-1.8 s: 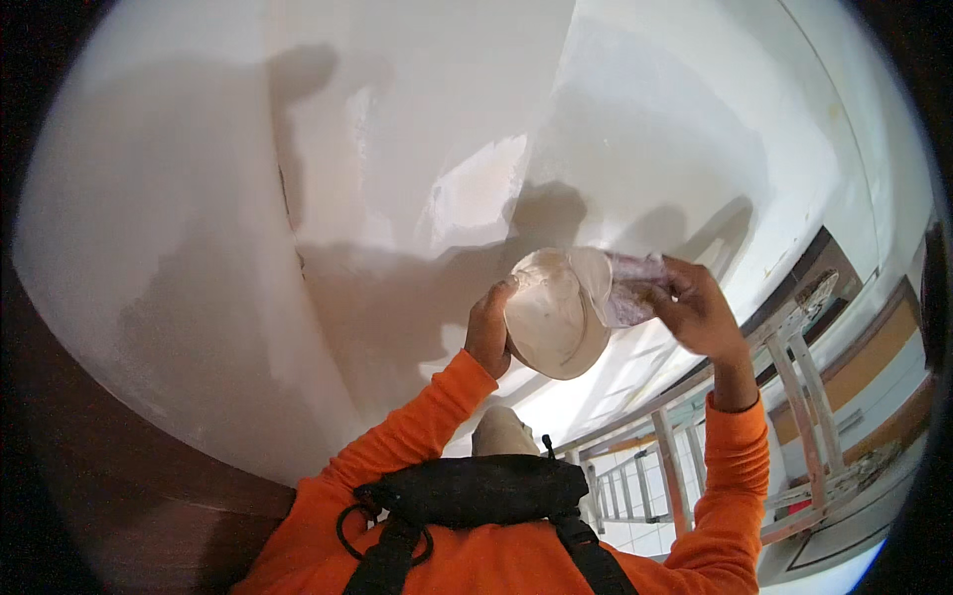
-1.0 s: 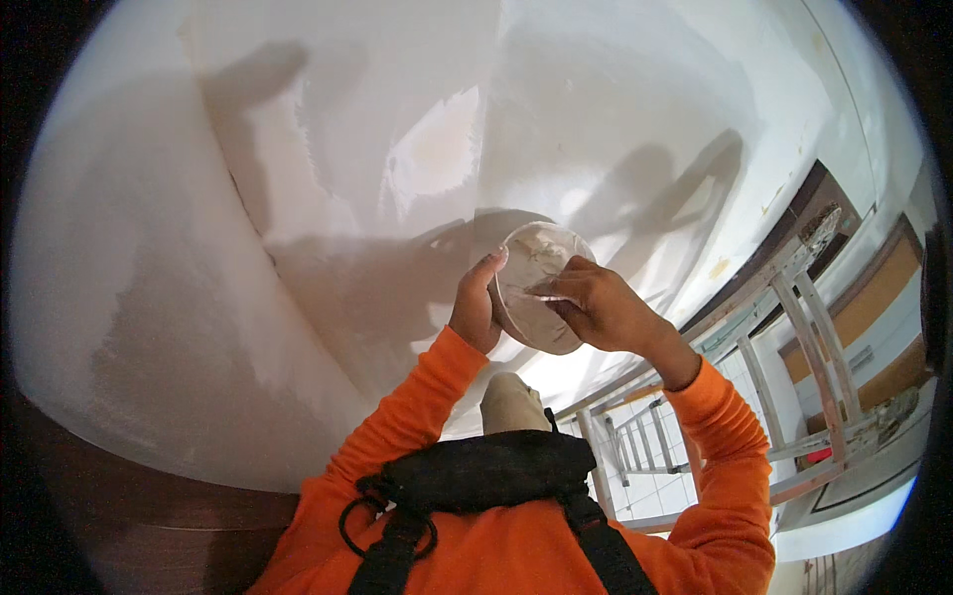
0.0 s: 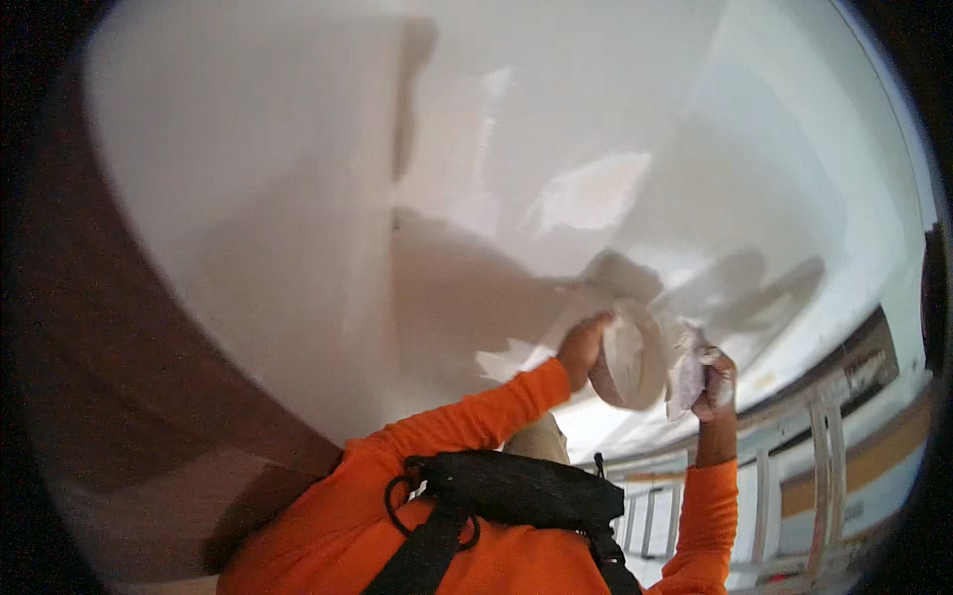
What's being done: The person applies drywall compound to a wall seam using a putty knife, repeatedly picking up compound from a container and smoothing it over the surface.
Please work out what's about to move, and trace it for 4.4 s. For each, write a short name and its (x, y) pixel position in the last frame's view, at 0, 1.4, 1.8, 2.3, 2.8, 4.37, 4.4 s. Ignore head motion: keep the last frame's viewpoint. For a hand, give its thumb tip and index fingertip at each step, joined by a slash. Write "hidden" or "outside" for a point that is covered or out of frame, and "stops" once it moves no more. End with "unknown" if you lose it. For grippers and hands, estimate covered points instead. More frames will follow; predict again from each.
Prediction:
round white tub of compound: (627, 356) (632, 387) (630, 387) (620, 426) (600, 418) (456, 427) (460, 430)
wide purple putty knife: (683, 369) outside (444, 70) (425, 266) (459, 239) outside hidden
left hand: (603, 317)/(617, 322) (635, 340)/(642, 350) (632, 339)/(640, 347) (605, 381)/(609, 389) (616, 361)/(613, 368) (404, 408)/(424, 399) (406, 415)/(425, 404)
right hand: (700, 351)/(674, 324) (517, 25)/outside (439, 100)/(435, 72) (415, 305)/(414, 281) (481, 249)/(472, 220) outside unknown

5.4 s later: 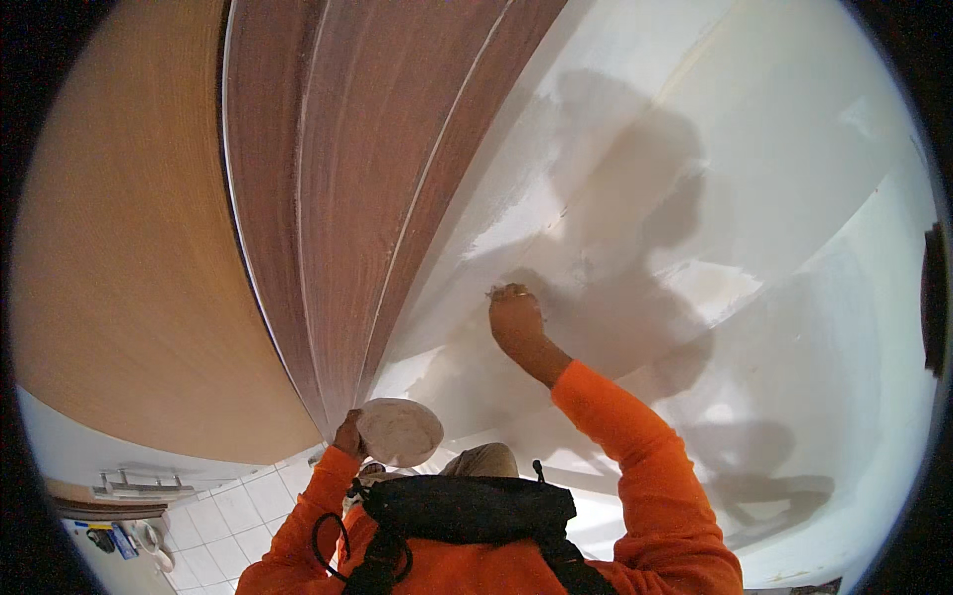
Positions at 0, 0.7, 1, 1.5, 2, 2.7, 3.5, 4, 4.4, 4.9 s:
round white tub of compound: (399, 431) (441, 428) (436, 429) (418, 425) (434, 431) (442, 419) (420, 427) (414, 427) (427, 428) (432, 425)
wide purple putty knife: (509, 295) (733, 73) (604, 220) (550, 304) (579, 213) (614, 251) (563, 240) (530, 298) (568, 231) (567, 220)
left hand: (357, 409)/(375, 408) (409, 404)/(427, 406) (396, 407)/(414, 408) (376, 405)/(393, 403) (392, 408)/(410, 407) (410, 397)/(426, 398) (380, 409)/(396, 412) (376, 409)/(392, 410) (391, 408)/(407, 409) (397, 403)/(414, 406)
right hand: (502, 304)/(506, 291) (735, 102)/(731, 81) (586, 238)/(590, 213) (568, 294)/(553, 275) (604, 251)/(585, 239) (614, 271)/(614, 252) (544, 256)/(552, 231) (527, 301)/(525, 292) (589, 268)/(569, 249) (574, 262)/(571, 251)

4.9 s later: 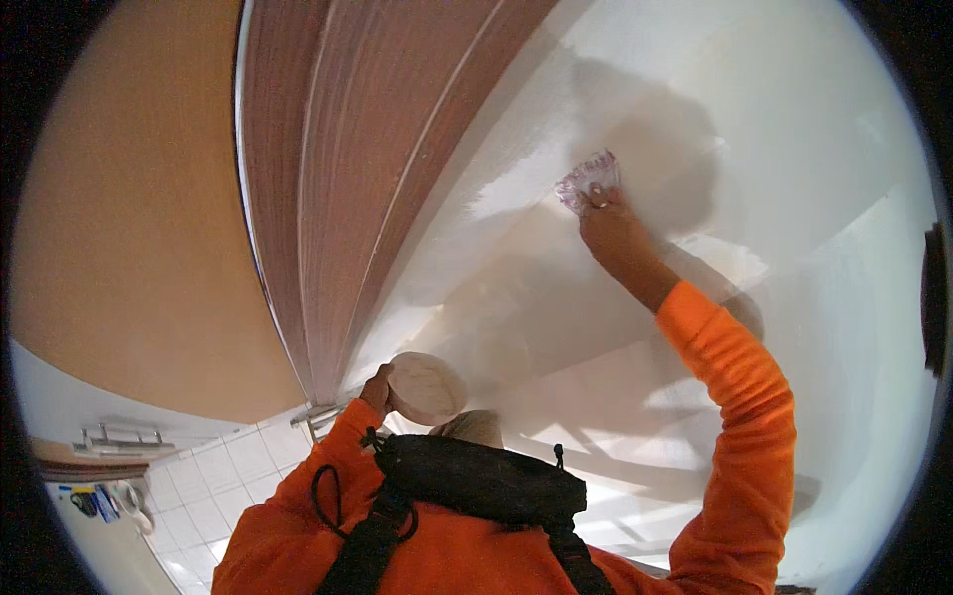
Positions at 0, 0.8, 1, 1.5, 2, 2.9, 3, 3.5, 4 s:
round white tub of compound: (426, 388) (422, 387) (413, 390) (400, 391) (398, 390) (451, 331) (458, 321) (475, 312) (475, 312)
wide purple putty knife: (591, 183) (756, 25) (711, 85) (548, 241) (542, 291) (793, 85) (806, 79) hidden (856, 68)
left hand: (390, 362)/(407, 366) (389, 361)/(407, 363) (375, 366)/(392, 367) (359, 369)/(375, 371) (357, 370)/(375, 369) (425, 298)/(434, 306) (432, 290)/(439, 299) (470, 285)/(472, 282) (460, 283)/(457, 283)
right hand: (594, 227)/(592, 215) (761, 40)/(760, 29) (693, 99)/(696, 78) (521, 255)/(525, 232) (555, 275)/(544, 258) (819, 134)/(813, 105) (827, 124)/(821, 96) unknown

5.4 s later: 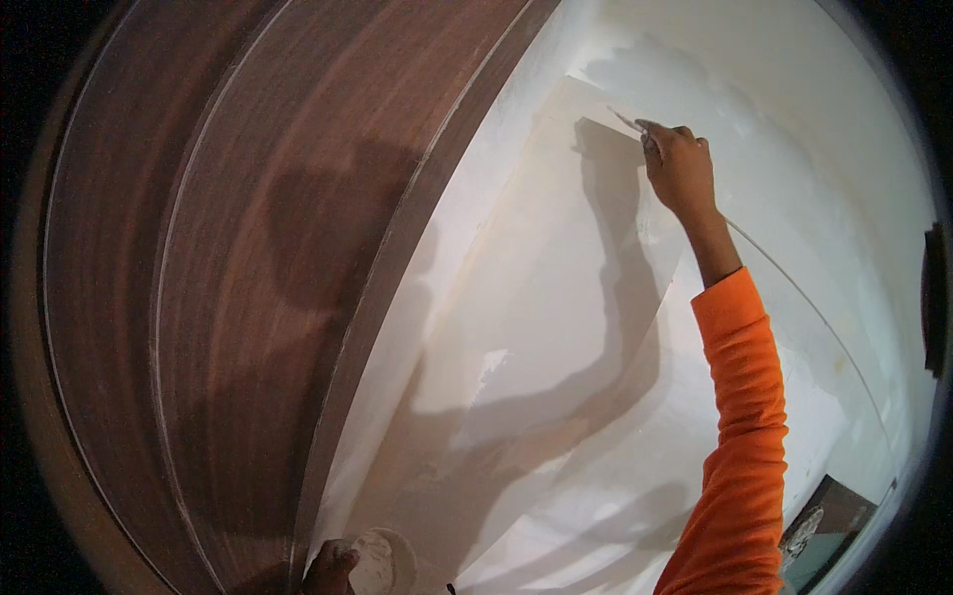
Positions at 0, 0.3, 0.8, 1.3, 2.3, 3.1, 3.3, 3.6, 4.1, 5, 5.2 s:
round white tub of compound: (378, 565) (380, 573) (374, 569) (363, 570) (366, 586) (297, 529) (285, 502) (261, 497) (273, 502) (271, 512) (276, 526)
wide purple putty knife: (630, 125) (639, 153) (634, 78) (664, 144) (724, 110) (433, 491) (402, 493) (317, 516) (316, 557) (477, 112) (471, 144)
left hand: (354, 554)/(353, 540) (342, 556)/(349, 546) (341, 556)/(338, 548) (328, 555)/(327, 547) (327, 563)/(328, 558) (227, 497)/(252, 492) (210, 464)/(236, 463) (207, 463)/(223, 452) (235, 480)/(228, 459) (268, 518)/(255, 473) (272, 525)/(264, 481)
right hand: (652, 145)/(650, 132) (632, 186)/(630, 166) (674, 88)/(648, 78) (691, 173)/(667, 150) (755, 129)/(741, 118) (477, 483)/(453, 458) (428, 484)/(407, 460) (346, 521)/(325, 506) (319, 519)/(307, 527) (479, 146)/(453, 105) (448, 183)/(443, 141)

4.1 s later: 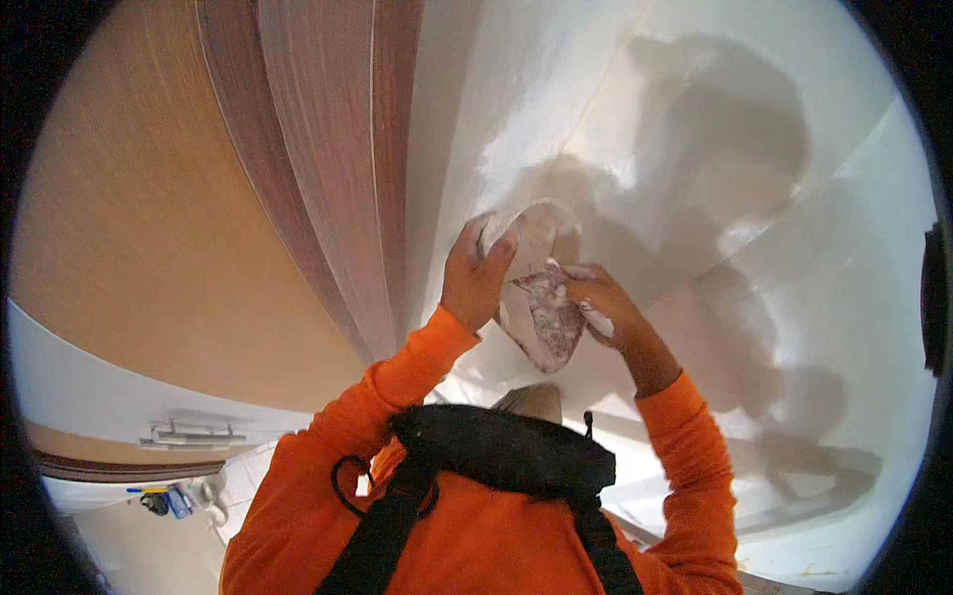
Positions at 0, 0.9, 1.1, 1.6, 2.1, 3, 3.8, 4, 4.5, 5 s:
round white tub of compound: (532, 260) (523, 268) (525, 281) (511, 284) (508, 281) (510, 280) (514, 276) (507, 272) (514, 277) (515, 279)
wide purple putty knife: (545, 314) outside (751, 0) outside outside outside hidden (725, 13) hidden hidden
left hand: (505, 237)/(499, 220) (522, 273)/(516, 234) (524, 279)/(523, 242) (507, 278)/(511, 245) (503, 279)/(506, 245) (510, 281)/(512, 245) (510, 273)/(512, 240) stops
right hand: (564, 282)/(546, 288) (760, 7)/outside (730, 27)/outside outside (716, 16)/outside (747, 11)/outside unknown

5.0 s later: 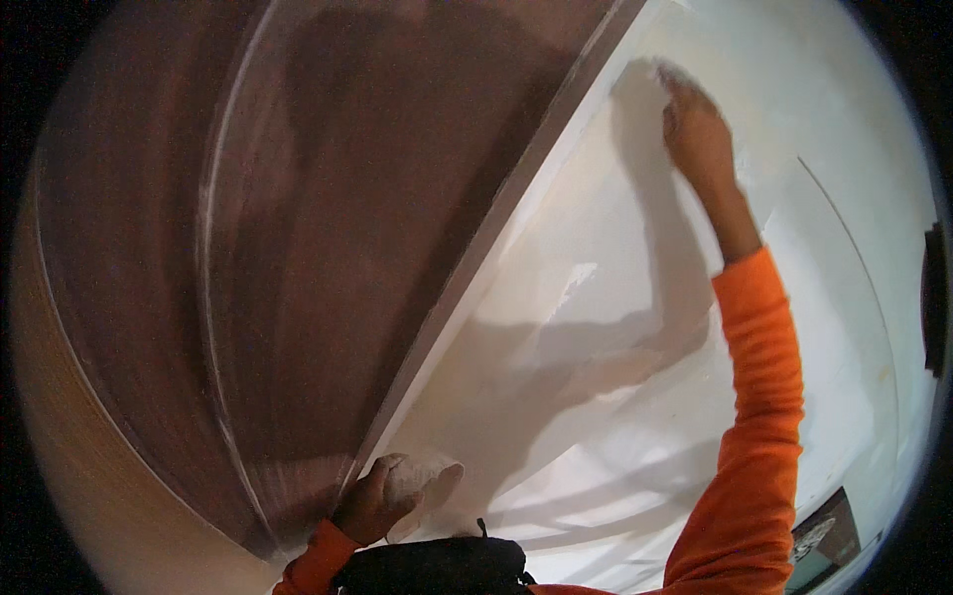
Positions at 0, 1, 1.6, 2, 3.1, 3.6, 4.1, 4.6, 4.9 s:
round white tub of compound: (420, 494) (407, 442) (432, 377) (446, 370) (383, 465) (394, 455) (394, 460) (403, 460) (402, 462)
wide purple putty knife: (677, 86) (508, 400) (462, 391) (445, 431) (587, 151) (615, 125) (512, 276) (640, 59) (590, 141)
left hand: (420, 496)/(399, 463) (395, 426)/(374, 408) (414, 358)/(407, 335) (427, 386)/(404, 347) (381, 446)/(367, 418) (384, 437)/(374, 410) (384, 438)/(374, 415) (388, 437)/(379, 414) (394, 449)/(385, 421)
right hand: (663, 111)/(657, 80) (534, 400)/(520, 376) (484, 405)/(472, 387) (452, 411)/(434, 400) (578, 189)/(568, 148) (605, 167)/(598, 127) (502, 304)/(491, 269) (636, 79)/(629, 54) (577, 172)/(571, 138)

